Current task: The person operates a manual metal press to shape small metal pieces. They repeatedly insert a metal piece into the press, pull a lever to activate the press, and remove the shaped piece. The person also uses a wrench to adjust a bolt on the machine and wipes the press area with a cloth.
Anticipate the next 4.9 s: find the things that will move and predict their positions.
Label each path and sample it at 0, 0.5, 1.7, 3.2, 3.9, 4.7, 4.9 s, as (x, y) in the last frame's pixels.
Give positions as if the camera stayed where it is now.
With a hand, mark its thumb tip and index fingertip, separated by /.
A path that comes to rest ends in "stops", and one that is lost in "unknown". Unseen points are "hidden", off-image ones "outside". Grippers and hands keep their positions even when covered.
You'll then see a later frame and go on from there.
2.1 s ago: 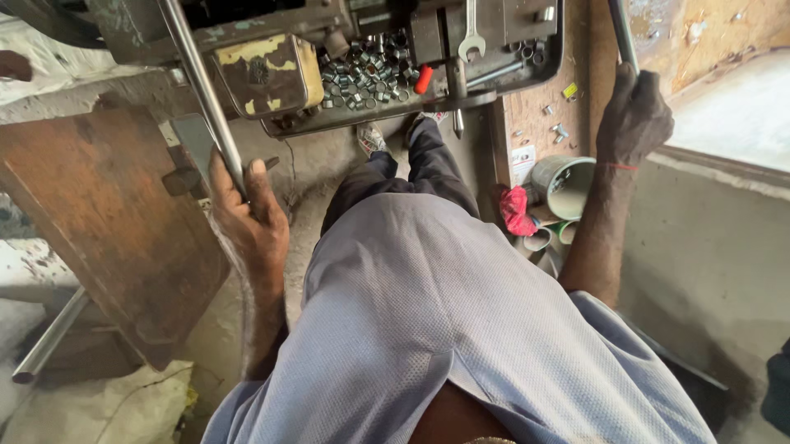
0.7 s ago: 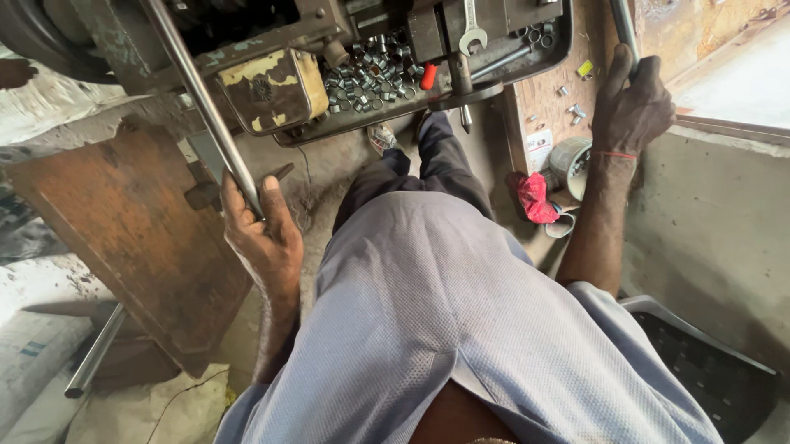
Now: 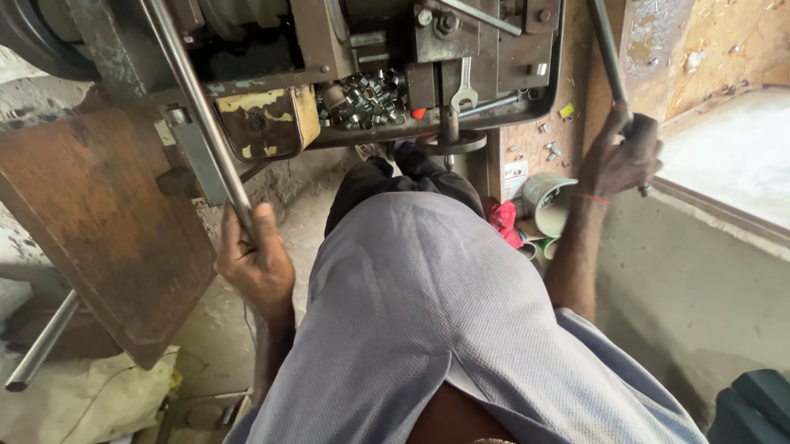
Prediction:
long steel lever with ball knob: (200, 111) (182, 128) (205, 146) (205, 164) (210, 165) (219, 179) (221, 179)
dark thin feed lever: (616, 80) (615, 53) (625, 17) (620, 11) (622, 5) (615, 9) (619, 11)
left hand: (261, 209)/(236, 189) (209, 213)/(234, 220) (202, 236)/(232, 247) (203, 238)/(220, 236) (207, 237)/(221, 234) (212, 239)/(226, 233) (214, 239)/(225, 233)
right hand: (630, 100)/(627, 121) (601, 32)/(609, 43) (594, 46)/(626, 54) (596, 16)/(595, 45) stops

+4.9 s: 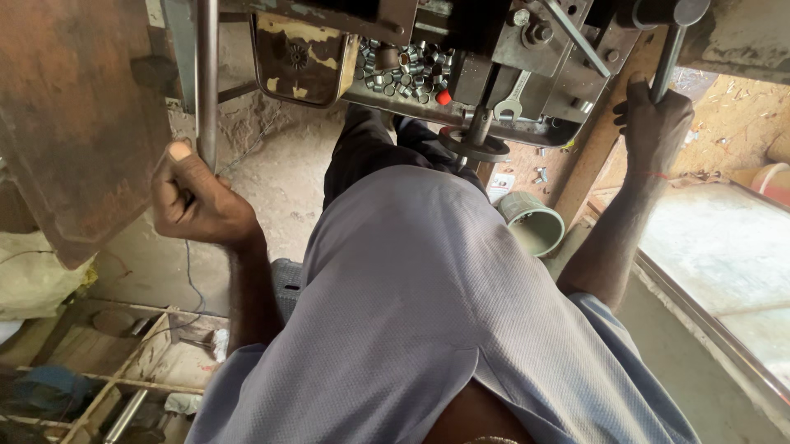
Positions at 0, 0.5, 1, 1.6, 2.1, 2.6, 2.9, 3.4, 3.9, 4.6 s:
long steel lever with ball knob: (206, 84) (197, 48) (185, 11) outside outside outside outside outside outside outside
dark thin feed lever: (662, 80) (663, 84) (664, 93) (649, 139) stops
left hand: (176, 150)/(191, 148) (169, 145)/(186, 147) (156, 132)/(180, 141) (78, 140)/(63, 117) (33, 120)/(64, 114) (101, 124)/(32, 105) (71, 95)/outside outside outside outside
right hand: (640, 76)/(627, 99) (641, 75)/(627, 101) (672, 106)/(690, 106) (445, 148)/(445, 142) (466, 154)/(469, 147) (477, 163)/(471, 167) (481, 159)/(472, 161) (414, 161)/(408, 155) (418, 156)/(417, 151) (434, 163)/(431, 162)

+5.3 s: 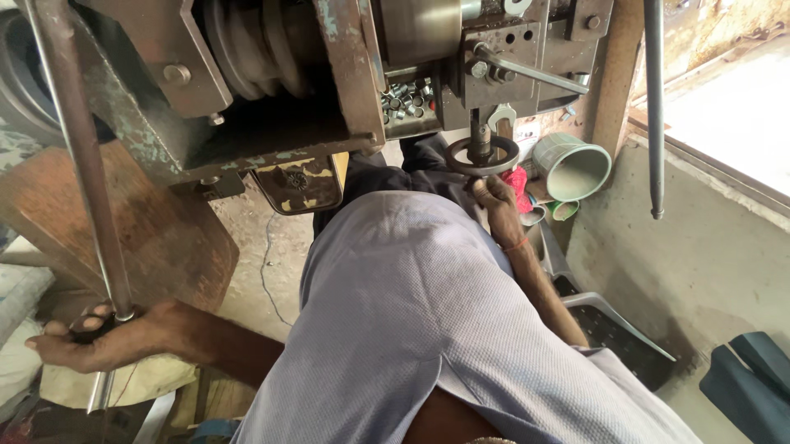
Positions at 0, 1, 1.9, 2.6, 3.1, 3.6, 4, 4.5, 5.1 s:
long steel lever with ball knob: (86, 158) (85, 156) (80, 150) (72, 140) (74, 144) (75, 147) (74, 147) (73, 146) (72, 155)
right hand: (476, 180)/(465, 180) (490, 157)/(484, 154) (500, 169)/(475, 181) (543, 161)/(511, 161) (550, 157)/(514, 167) (553, 150)/(519, 176) (555, 149)/(515, 171) (555, 145)/(509, 161) (498, 178)/(487, 177)

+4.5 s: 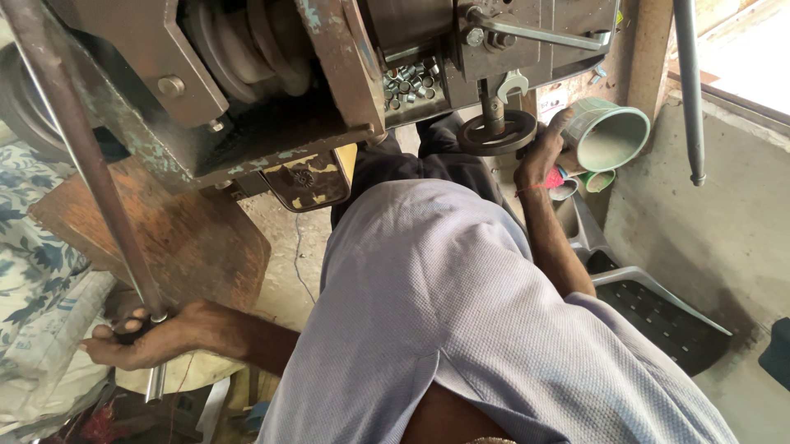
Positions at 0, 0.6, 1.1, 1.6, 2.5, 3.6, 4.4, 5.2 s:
long steel lever with ball knob: (90, 160) (89, 169) (108, 171) (97, 175) (91, 176) (89, 169) (105, 194) (190, 218)
round metal handwheel: (496, 131) (491, 132) (486, 133) (489, 133) (490, 132) (491, 133) (482, 134) (474, 145)
left hand: (84, 353)/(99, 329) (72, 351)/(100, 332) (103, 342)/(111, 326) (72, 348)/(101, 328) (83, 352)/(102, 326) (81, 346)/(97, 320) (98, 344)/(117, 315) (229, 282)/(213, 273)
right hand: (573, 115)/(524, 135) (512, 155)/(500, 155) (478, 140)/(479, 135) (471, 138)/(475, 137) (563, 116)/(530, 146) (539, 121)/(516, 152) (479, 141)/(471, 135) (496, 154)/(507, 147)

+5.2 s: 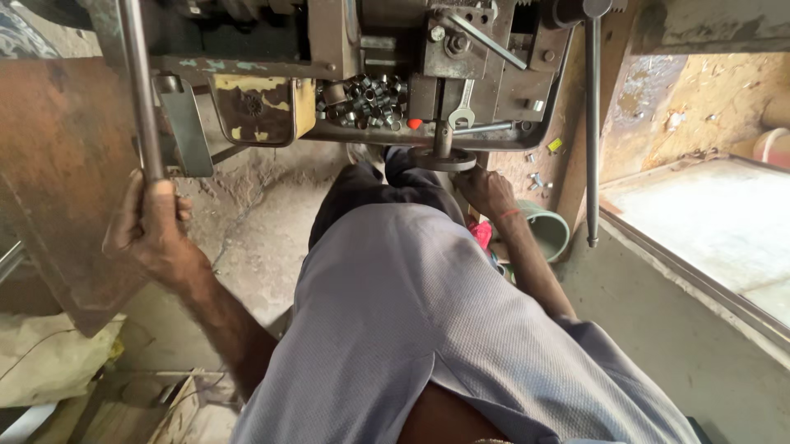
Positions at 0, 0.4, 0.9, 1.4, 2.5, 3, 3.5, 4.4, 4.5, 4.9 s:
long steel lever with ball knob: (143, 92) (177, 119) (189, 133) (178, 89) (265, 121) (258, 116) (249, 110) (259, 104) stops
dark thin feed lever: (592, 126) (605, 129) (639, 115) (659, 70) hidden outside outside hidden hidden hidden
round metal handwheel: (442, 159) (501, 130) stops
open-ended wrench: (465, 102) (465, 102) (465, 102) (465, 102) (465, 102) (465, 102) (465, 102) (535, 66) (538, 61) (532, 115)
small steel clamping bolt: (437, 33) (437, 33) (437, 33) (437, 33) (437, 33) (437, 33) (437, 33) (437, 33) (437, 33) (481, 22)
left hand: (156, 184)/(140, 169) (198, 186)/(172, 155) (212, 145)/(166, 117) (200, 142)/(185, 119) (282, 200)/(257, 179) (280, 147)/(280, 162) (260, 154)/(232, 137) (456, 78)/(454, 58) (484, 52)/(481, 27) (483, 29)/(481, 12)
right hand: (458, 178)/(467, 178) (569, 144)/(577, 136) (631, 108)/(636, 127) (667, 88)/(677, 108) unknown

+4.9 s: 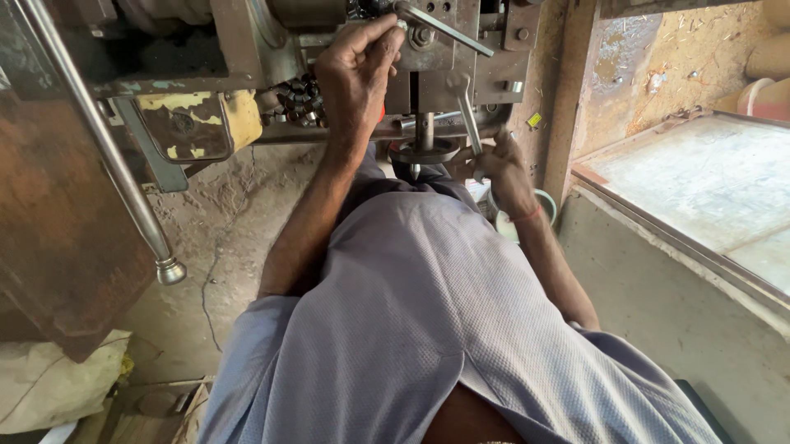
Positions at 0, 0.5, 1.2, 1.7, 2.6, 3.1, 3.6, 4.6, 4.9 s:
open-ended wrench: (469, 121) (416, 97) (388, 71) (394, 63) (447, 119) (469, 95) (455, 75) (437, 97) (437, 97)
left hand: (399, 34)/(395, 15) (389, 33)/(408, 23) (403, 10)/(402, 33) (407, 12)/(403, 23) (405, 22)/(400, 12) (410, 22)/(397, 5) (416, 17)/(402, 16) (403, 43)/outside (405, 42)/outside
right hand: (479, 152)/(474, 137) (415, 117)/(408, 125) (370, 101)/(362, 77) (412, 74)/(385, 120) (461, 136)/(453, 140) (471, 111)/(473, 97) (458, 81)/(469, 49) outside/(466, 18) outside/(480, 11)

